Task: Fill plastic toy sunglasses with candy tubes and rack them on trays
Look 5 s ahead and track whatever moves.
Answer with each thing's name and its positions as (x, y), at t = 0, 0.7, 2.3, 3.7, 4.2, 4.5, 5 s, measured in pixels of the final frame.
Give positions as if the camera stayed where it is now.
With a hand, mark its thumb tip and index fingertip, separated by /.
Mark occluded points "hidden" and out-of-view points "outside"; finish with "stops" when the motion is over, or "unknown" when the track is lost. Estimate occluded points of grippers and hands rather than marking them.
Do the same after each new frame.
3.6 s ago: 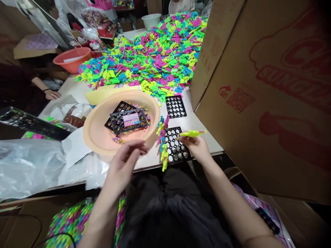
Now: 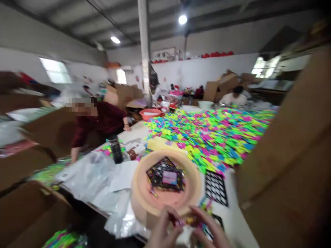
blue plastic toy: hidden hidden (238, 229) (235, 225) outside outside outside
green plastic toy: hidden hidden (242, 247) (232, 239) stops
pink plastic toy: hidden hidden (248, 240) hidden (242, 247) stops
left hand: (182, 231)/(180, 222) (167, 199)/(168, 201) unknown
right hand: (190, 217)/(190, 208) (205, 161)/(210, 160) (236, 239)/(245, 237) (246, 237)/(246, 234) outside outside outside

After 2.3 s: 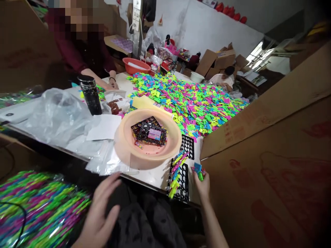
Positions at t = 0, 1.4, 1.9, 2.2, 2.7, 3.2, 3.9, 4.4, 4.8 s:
blue plastic toy: (198, 168) (197, 166) (164, 203) (158, 202) (153, 199) (157, 203) (162, 205) (156, 196) (156, 197)
green plastic toy: (201, 176) (194, 170) stops
candy tube with pink label: hidden hidden (176, 216) (184, 209) (166, 205) (167, 209) (172, 210) (172, 206) (171, 204)
right hand: (196, 173)/(200, 172) (202, 172)/(201, 170) (172, 215)/(172, 206) (181, 211)/(179, 203) (169, 204)/(164, 205) (170, 206)/(165, 211) (174, 206)/(167, 207) (177, 199)/(172, 202) (174, 195)/(172, 201)

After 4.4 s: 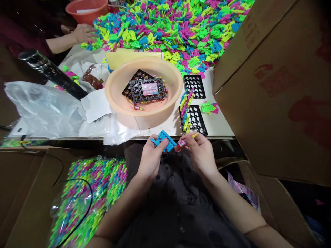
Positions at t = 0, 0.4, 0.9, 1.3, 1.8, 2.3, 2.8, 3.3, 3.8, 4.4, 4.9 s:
blue plastic toy: (165, 141) (165, 142) (172, 146) (180, 151) (193, 157) (191, 147) (196, 109) (194, 108) (195, 108) (190, 109) (187, 107)
candy tube with pink label: (184, 143) (183, 142) (186, 142) (200, 150) (208, 149) (199, 135) (193, 117) (190, 115) hidden hidden hidden
left hand: (168, 139)/(161, 141) (170, 140)/(163, 141) (178, 143)/(172, 145) (188, 147)/(181, 143) (202, 153)/(191, 149) (184, 135)/(188, 140) (150, 102)/(149, 101) (149, 111)/(145, 112) (148, 113)/(145, 112) (147, 112)/(145, 110) (150, 106)/(148, 103)
right hand: (187, 135)/(184, 140) (183, 133)/(184, 139) (187, 132)/(186, 140) (192, 143)/(180, 140) (204, 140)/(192, 149) (204, 135)/(200, 130) (192, 115)/(191, 113) (190, 115)/(189, 114) (191, 114)/(190, 114) (190, 117)/(189, 116) (203, 110)/(200, 103)

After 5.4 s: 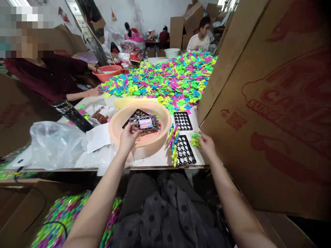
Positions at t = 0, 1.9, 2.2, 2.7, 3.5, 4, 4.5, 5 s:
green plastic toy: (196, 140) (125, 166) (116, 164) (128, 164) (154, 173) (157, 173) (190, 143) (185, 147)
candy tube with pink label: hidden (126, 137) (127, 138) (131, 159) (164, 171) (170, 173) (186, 151) hidden
left hand: (141, 130)/(138, 124) (118, 162)/(114, 161) (109, 161)/(106, 162) (121, 160)/(119, 151) (159, 168)/(151, 163) (157, 165)/(156, 161) (163, 160)/(165, 156) (173, 168)/(172, 156)
right hand: (198, 136)/(197, 134) (122, 138)/(127, 140) (126, 137)/(130, 138) (131, 161)/(129, 164) (166, 175)/(161, 170) (169, 176)/(167, 172) (185, 149)/(182, 148) (182, 151)/(179, 151)

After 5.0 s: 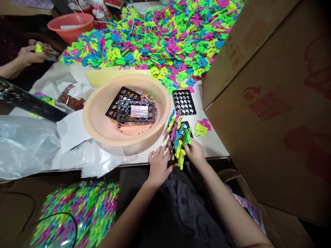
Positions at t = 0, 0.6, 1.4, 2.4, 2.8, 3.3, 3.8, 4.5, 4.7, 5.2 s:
yellow plastic toy: (201, 130) (201, 130) (201, 130) (201, 138) (209, 143) (211, 143) (218, 151) (154, 169) (156, 162) (150, 163)
candy tube with blue label: hidden hidden hidden hidden hidden hidden hidden (159, 174) (184, 171) (172, 179)
left hand: (173, 163)/(171, 149) (174, 160)/(171, 149) (172, 161)/(171, 149) (124, 128)/(123, 125) (123, 130)/(123, 126) (128, 131)/(130, 129) unknown
right hand: (184, 143)/(180, 143) (184, 143)/(180, 144) (184, 144)/(178, 142) (204, 145)/(202, 140) (218, 144)/(215, 141) (220, 139)/(220, 137) (226, 147)/(227, 144) (160, 183)/(157, 171) (179, 176)/(175, 168) (161, 184)/(160, 174)

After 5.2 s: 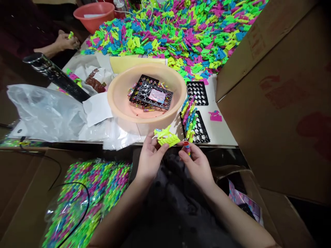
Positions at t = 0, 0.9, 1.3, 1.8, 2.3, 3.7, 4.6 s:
yellow plastic toy: (167, 136) (155, 146) (162, 147) (148, 149) (152, 151) (166, 158) (202, 130)
candy tube with blue label: (187, 148) (167, 156) (180, 154) (163, 159) (164, 158) (179, 161) hidden
left hand: (170, 143)/(158, 129) (158, 138)/(165, 135) (168, 146)/(172, 137) (153, 141)/(161, 136) (160, 146)/(162, 145) (174, 168)/(169, 144) (159, 114)/(162, 110)
right hand: (178, 151)/(177, 145) (166, 159)/(160, 154) (168, 154)/(168, 151) (164, 163)/(159, 160) (164, 162)/(157, 159) (178, 161)/(173, 156) (198, 135)/(192, 134)

